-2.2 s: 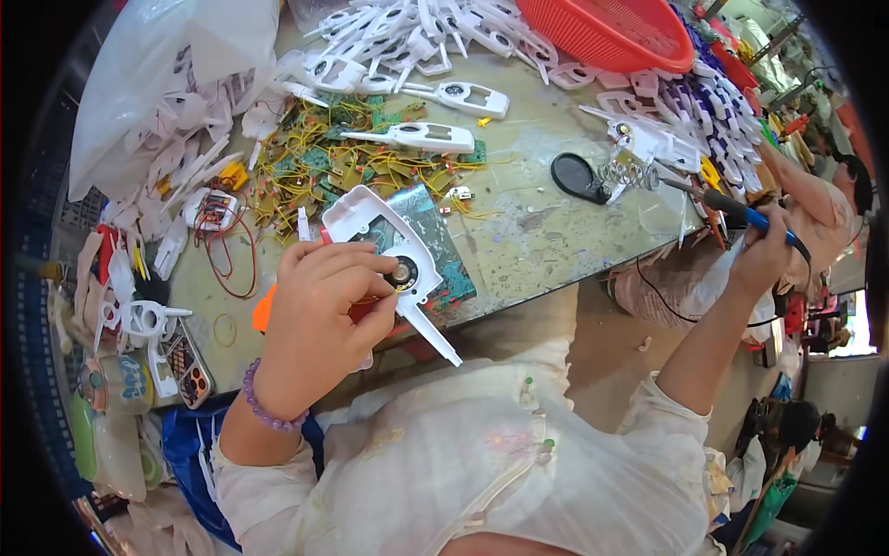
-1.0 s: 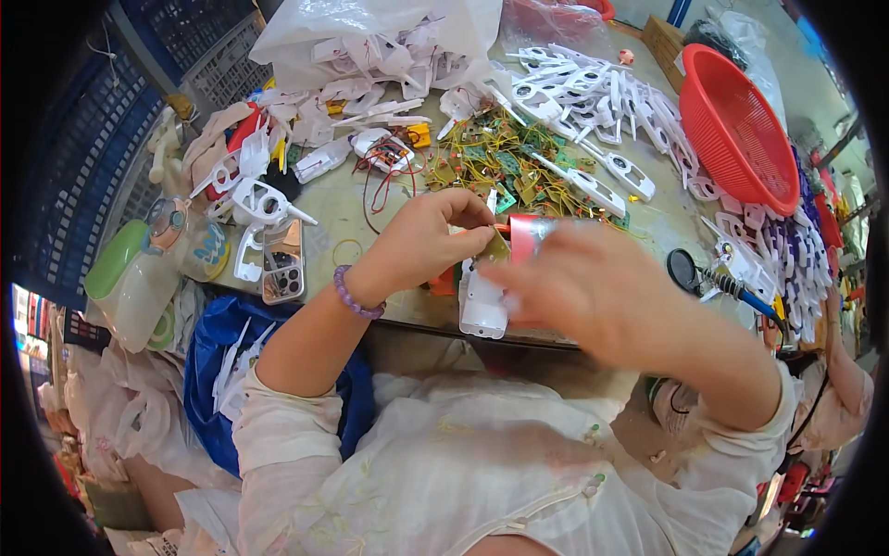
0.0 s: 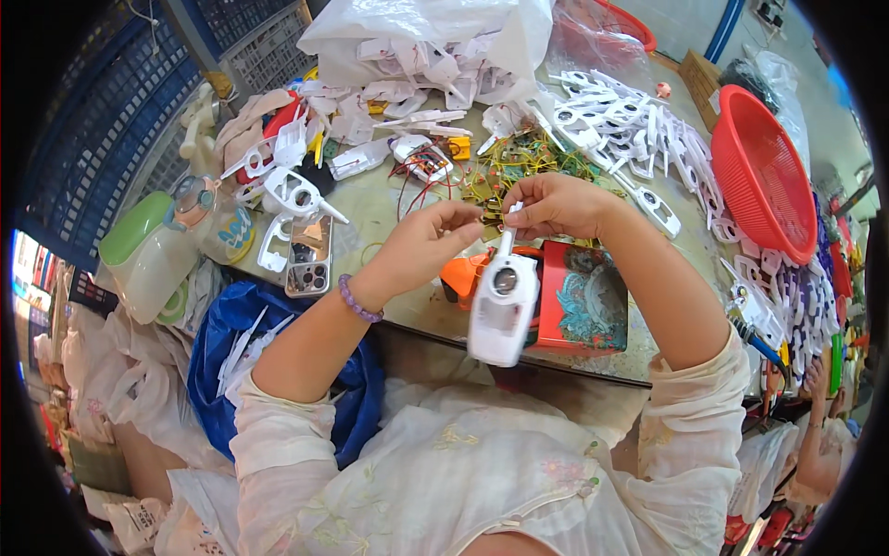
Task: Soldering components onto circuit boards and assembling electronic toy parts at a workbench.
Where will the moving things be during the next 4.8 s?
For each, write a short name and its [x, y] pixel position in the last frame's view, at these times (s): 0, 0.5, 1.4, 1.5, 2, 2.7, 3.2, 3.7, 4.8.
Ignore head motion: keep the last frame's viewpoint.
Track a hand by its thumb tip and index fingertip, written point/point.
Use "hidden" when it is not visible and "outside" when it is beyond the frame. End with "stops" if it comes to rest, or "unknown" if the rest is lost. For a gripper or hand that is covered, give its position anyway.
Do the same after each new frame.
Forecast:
white toy walkie-talkie casing with speaker: [503, 299] [314, 333] [233, 340] [231, 338] hidden hidden hidden hidden hidden
white toy back shell with red wires: hidden hidden hidden hidden hidden [469, 119] [520, 288] [540, 293] [540, 293]
white toy front shell with speaker: [653, 208] [653, 208] [653, 208] [653, 208] [653, 208] [653, 208] [653, 208] [666, 196] [648, 304]
left hand: [479, 234]/[478, 214] [349, 354]/[355, 312] [246, 340]/[216, 314] [245, 337]/[216, 322] [398, 165]/[396, 155] [392, 76]/[383, 51] [500, 225]/[495, 187] [478, 172]/[476, 148] [525, 149]/[519, 141]
right hand: [506, 218]/[503, 212] [497, 292]/[488, 229] [514, 421]/[506, 400] [515, 419]/[507, 398] [618, 369]/[623, 363] [612, 355]/[618, 350] [658, 271]/[660, 262] [670, 222]/[673, 203] [657, 310]/[672, 288]

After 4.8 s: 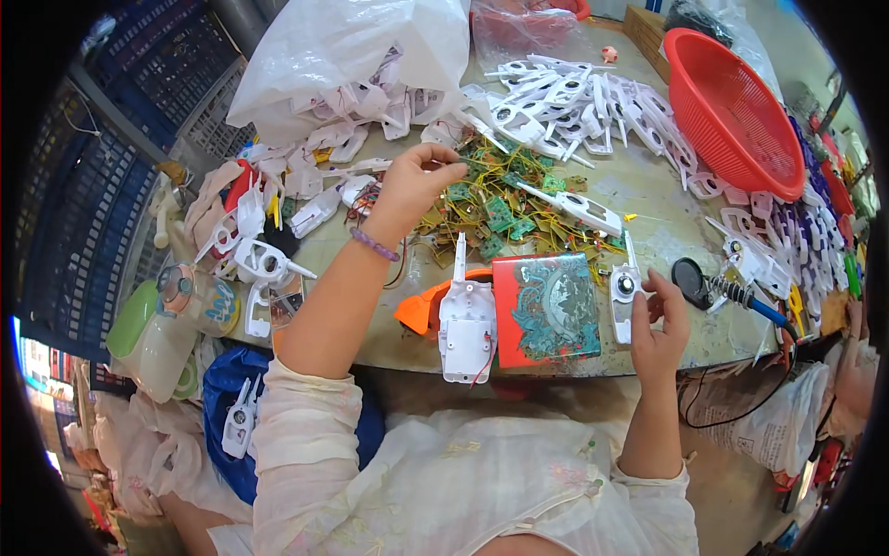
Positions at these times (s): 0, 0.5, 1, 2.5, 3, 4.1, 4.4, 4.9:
green circuit board with yellow wires: [486, 170] [521, 166] [533, 249] [531, 313] [531, 313] [530, 314] [532, 304] [536, 305]
left hand: [460, 165]/[455, 157] [492, 162]/[488, 157] [496, 289]/[515, 289] [466, 304]/[474, 297] [499, 341]/[514, 320] [507, 328]/[503, 321] [507, 336]/[509, 324] [508, 330]/[512, 322]
right hand: [639, 298]/[650, 272] [605, 228]/[603, 210] [631, 228]/[624, 205] [553, 330]/[547, 311] [515, 346]/[517, 333] [544, 331]/[557, 311] [547, 311]/[546, 285] [590, 295]/[598, 261]

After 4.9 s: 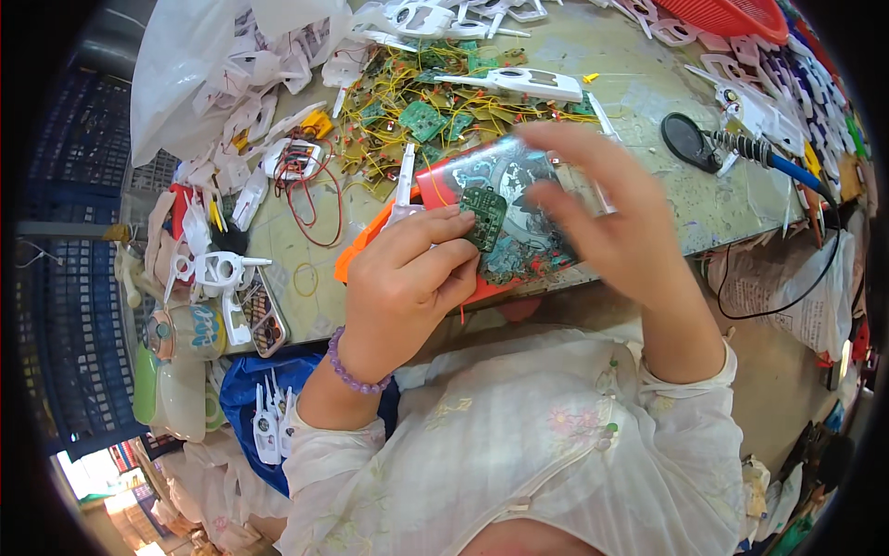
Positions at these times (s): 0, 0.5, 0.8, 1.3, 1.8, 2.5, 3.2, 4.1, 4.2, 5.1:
blue and black soldering iron: [772, 160] [775, 154] [777, 154] [659, 301] [631, 301] [667, 200] [508, 172] [512, 167] [510, 164] [601, 160]
left hand: [466, 256]/[464, 247] [468, 257]/[470, 248] [470, 258]/[473, 249] [472, 260]/[471, 250] [474, 259]/[474, 248] [471, 258]/[475, 247] [450, 276]/[454, 257] [452, 274]/[456, 267] [451, 269]/[458, 262] [463, 269]/[464, 260]
right hand: [554, 186]/[548, 137] [785, 142]/[786, 143] [798, 143]/[797, 147] [719, 353]/[704, 309] [668, 349]/[665, 305] [679, 280]/[694, 228] [519, 238]/[499, 203] [514, 232]/[502, 194] [514, 232]/[501, 195] [578, 247]/[593, 158]

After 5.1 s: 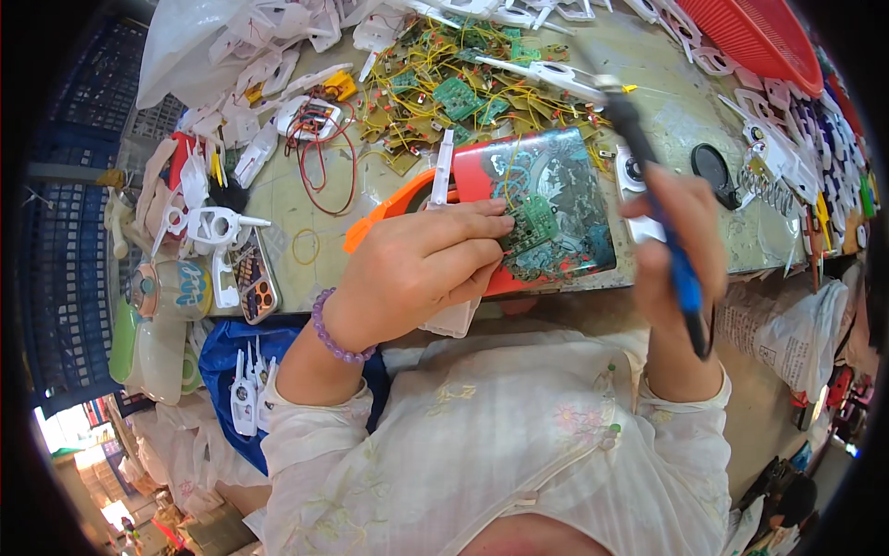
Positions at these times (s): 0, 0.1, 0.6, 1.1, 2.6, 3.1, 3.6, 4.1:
blue and black soldering iron: [650, 174] [720, 220] [628, 343] [629, 335] [639, 351] [628, 344] [654, 342] [693, 326]
right hand: [616, 256]/[646, 171] [742, 355]/[744, 269] [663, 405]/[657, 377] [682, 397]/[666, 361] [682, 425]/[682, 373] [676, 417]/[677, 368] [705, 419]/[696, 370] [737, 400]/[730, 354]

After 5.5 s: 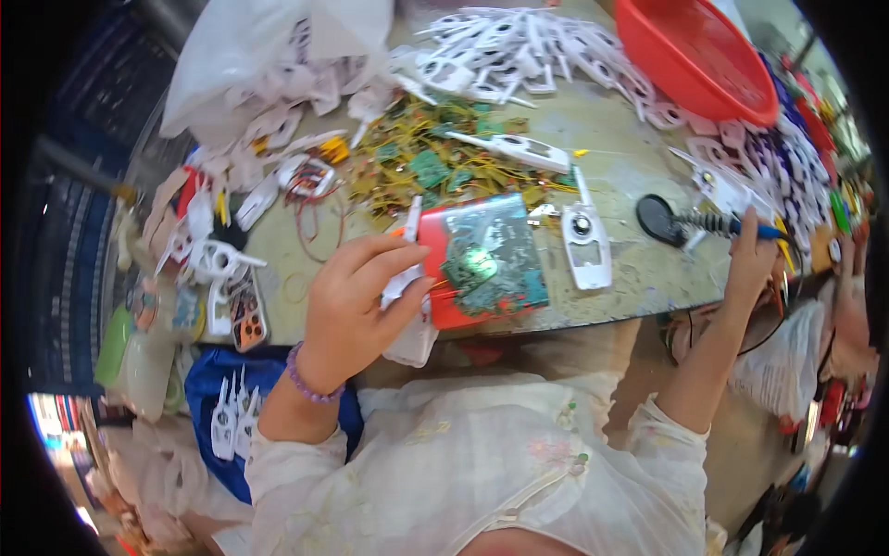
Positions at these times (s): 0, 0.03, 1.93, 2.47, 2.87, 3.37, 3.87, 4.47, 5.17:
blue and black soldering iron: [739, 227] [736, 226] [720, 225] [720, 225] [720, 225] [720, 225] [720, 225] [720, 225] [736, 228]
white toy front shell with speaker: [585, 240] [585, 240] [585, 240] [585, 240] [583, 240] [500, 242] [469, 246] stops
green circuit board with yellow wires: [472, 264] [472, 264] [371, 248] hidden hidden hidden hidden hidden hidden
left hand: [423, 287]/[419, 258] [424, 286]/[421, 258] [377, 265]/[364, 220] [403, 302]/[396, 270] [378, 277]/[374, 260] [376, 275]/[378, 262] [428, 289]/[426, 279] [465, 285]/[464, 281] [467, 281]/[464, 273]
right hand: [749, 207]/[741, 216] [747, 209]/[740, 216] [427, 291]/[398, 272] [419, 302]/[391, 275] [605, 242]/[611, 237] [507, 230]/[480, 221] [508, 288]/[513, 264] [569, 291]/[579, 268] [764, 226]/[761, 223]

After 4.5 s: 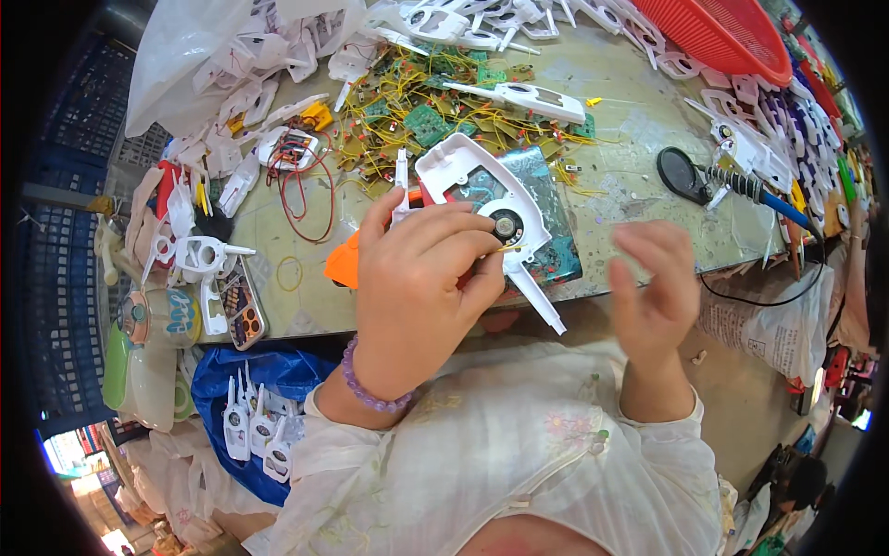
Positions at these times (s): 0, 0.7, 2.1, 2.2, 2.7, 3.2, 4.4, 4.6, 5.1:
blue and black soldering iron: [757, 192] [767, 195] [656, 285] [654, 287] [656, 279] [712, 295] [677, 272] [670, 269] [660, 270]
right hand: [607, 261]/[621, 236] [795, 197]/[790, 193] [764, 368]/[741, 303] [764, 371]/[742, 305] [777, 347]/[747, 289] [814, 357]/[788, 321] [796, 319]/[764, 286] [787, 315]/[759, 281] [783, 319]/[753, 281]

